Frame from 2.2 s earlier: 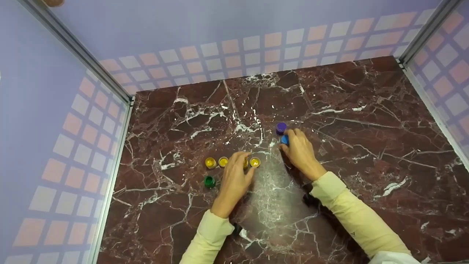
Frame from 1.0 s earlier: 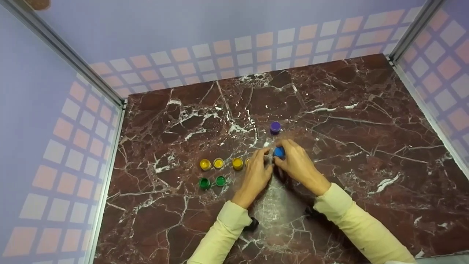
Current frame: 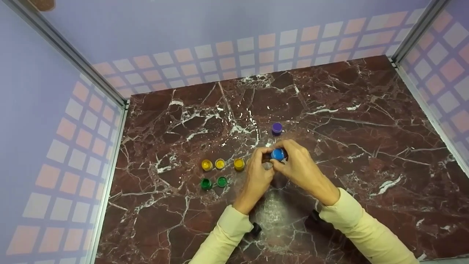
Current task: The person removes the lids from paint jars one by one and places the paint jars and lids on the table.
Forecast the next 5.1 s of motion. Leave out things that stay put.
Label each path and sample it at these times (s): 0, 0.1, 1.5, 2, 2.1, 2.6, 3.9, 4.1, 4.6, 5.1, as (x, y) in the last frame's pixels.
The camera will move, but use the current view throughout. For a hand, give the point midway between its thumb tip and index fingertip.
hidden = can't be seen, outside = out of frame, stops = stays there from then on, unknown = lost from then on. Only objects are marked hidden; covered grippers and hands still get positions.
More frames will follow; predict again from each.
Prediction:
blue paint jar: (277, 156) (277, 156) (275, 166) (277, 175) (277, 175) (274, 165) (275, 154) (275, 154) (274, 159) (276, 164)
blue paint jar lid: (278, 154) (278, 155) (279, 164) (279, 173) (280, 173) (276, 162) (275, 152) (275, 152) (275, 158) (278, 162)
left hand: (273, 153) (273, 154) (275, 163) (275, 172) (275, 172) (274, 163) (271, 153) (272, 153) (273, 158) (274, 161)
right hand: (271, 152) (271, 152) (271, 164) (273, 175) (273, 175) (268, 154) (266, 147) (267, 150) (266, 157) (267, 163)

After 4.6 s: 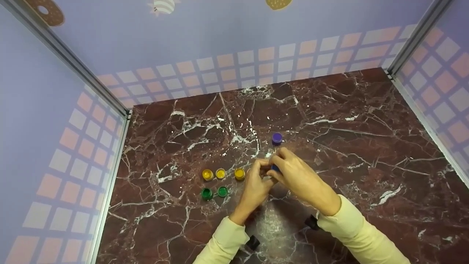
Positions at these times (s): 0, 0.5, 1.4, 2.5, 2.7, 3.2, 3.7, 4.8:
blue paint jar: (275, 169) (277, 174) (279, 181) (274, 169) (274, 166) (280, 163) stops
blue paint jar lid: (276, 167) (279, 172) (281, 180) (275, 168) (274, 164) (281, 160) stops
right hand: (267, 166) (268, 172) (271, 182) (280, 151) (276, 150) (270, 151) (270, 156) (272, 160)

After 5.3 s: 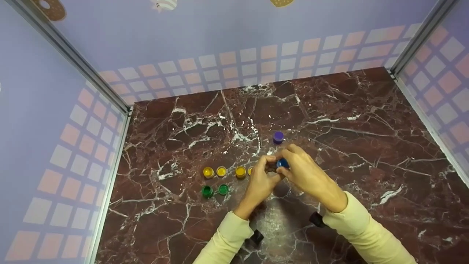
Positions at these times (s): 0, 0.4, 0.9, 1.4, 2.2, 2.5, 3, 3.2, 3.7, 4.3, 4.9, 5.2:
blue paint jar: (280, 165) (279, 167) (275, 165) (270, 161) (257, 159) (247, 160) (236, 164) (236, 167) (239, 176) (244, 183) stops
blue paint jar lid: (283, 163) (285, 164) (285, 163) (291, 157) (286, 157) (284, 161) (280, 166) (278, 167) (271, 173) (265, 179) (262, 182) (261, 184)
left hand: (280, 163) (279, 164) (276, 163) (269, 159) (256, 156) (247, 157) (238, 161) (237, 164) (240, 173) (244, 179) (244, 182) (244, 183)
right hand: (275, 161) (277, 163) (280, 162) (285, 156) (281, 155) (280, 158) (276, 165) (274, 166) (267, 171) (262, 177) (257, 180) (257, 181)

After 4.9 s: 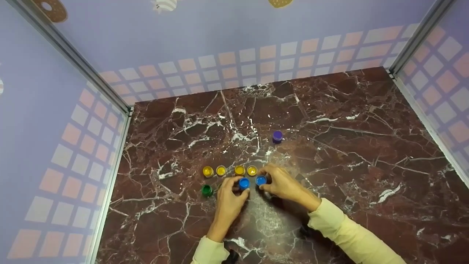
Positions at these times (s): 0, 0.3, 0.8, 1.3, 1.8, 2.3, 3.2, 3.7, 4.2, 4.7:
right hand: (257, 179) (256, 180) (255, 182) (254, 182) (253, 183) (254, 182) (264, 171) (279, 151) (281, 133) (274, 131)

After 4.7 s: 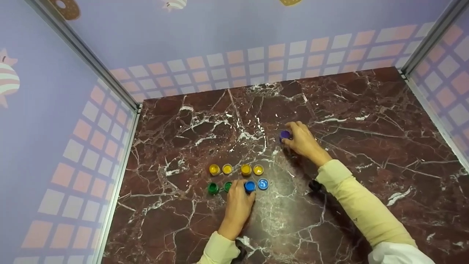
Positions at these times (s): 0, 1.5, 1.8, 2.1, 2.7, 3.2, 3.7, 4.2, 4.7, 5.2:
purple paint jar: (285, 136) (285, 139) (287, 140) (291, 141) (299, 145) (299, 148) (297, 150) (296, 152) (295, 151) (294, 148)
left hand: (249, 184) (247, 184) (245, 184) (251, 181) (270, 170) (279, 159) (286, 154) (292, 154) (291, 151) (291, 148)
right hand: (281, 131) (279, 137) (282, 137) (285, 139) (291, 144) (291, 146) (288, 149) (287, 153) (287, 152) (285, 144)

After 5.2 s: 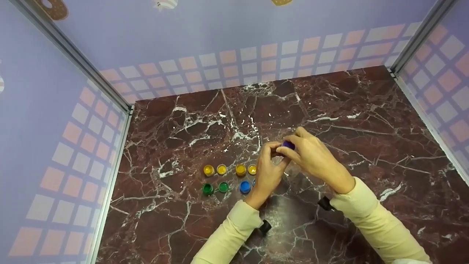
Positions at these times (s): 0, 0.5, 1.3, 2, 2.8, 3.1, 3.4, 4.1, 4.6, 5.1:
purple paint jar: (288, 147) (287, 148) (290, 155) (291, 161) (285, 152) (287, 149) (287, 148) (285, 149) (283, 151) (282, 153)
left hand: (284, 146) (283, 148) (287, 154) (288, 157) (284, 151) stops
right hand: (278, 143) (279, 146) (283, 153) (285, 160) (285, 136) (280, 138) (281, 139) (280, 144) (278, 146) (278, 150)

